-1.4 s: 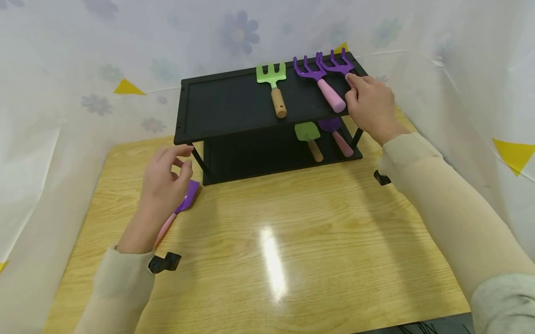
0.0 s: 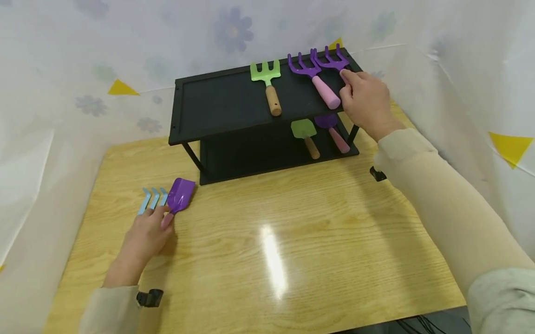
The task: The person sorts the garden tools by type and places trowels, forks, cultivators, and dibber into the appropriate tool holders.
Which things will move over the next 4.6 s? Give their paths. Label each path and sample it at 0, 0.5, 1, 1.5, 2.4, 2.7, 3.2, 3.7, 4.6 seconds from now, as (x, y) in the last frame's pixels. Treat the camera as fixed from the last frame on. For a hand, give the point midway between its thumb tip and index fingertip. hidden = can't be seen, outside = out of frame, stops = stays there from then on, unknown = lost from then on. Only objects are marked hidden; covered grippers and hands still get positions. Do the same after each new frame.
purple trowel with pink handle: (171, 213) (174, 215) (177, 215) (189, 213) (223, 190) (234, 182) (246, 168) (260, 155) (276, 144)
left hand: (173, 213) (174, 218) (177, 215) (189, 216) (224, 193) (236, 183) (249, 169) (264, 156) (278, 146)

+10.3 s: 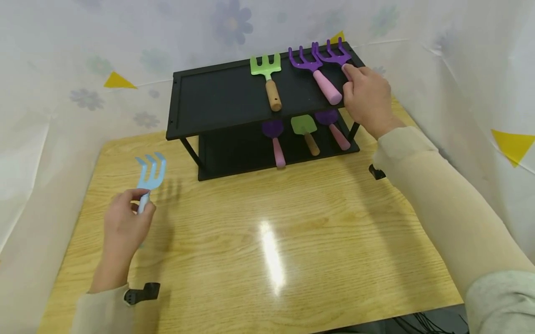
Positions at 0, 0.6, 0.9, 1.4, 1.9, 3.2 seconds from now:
light blue garden fork: (145, 198) (138, 177) (142, 160) (161, 137) (189, 116) (224, 94)
left hand: (151, 199) (142, 176) (147, 159) (166, 136) (195, 113) (231, 87)

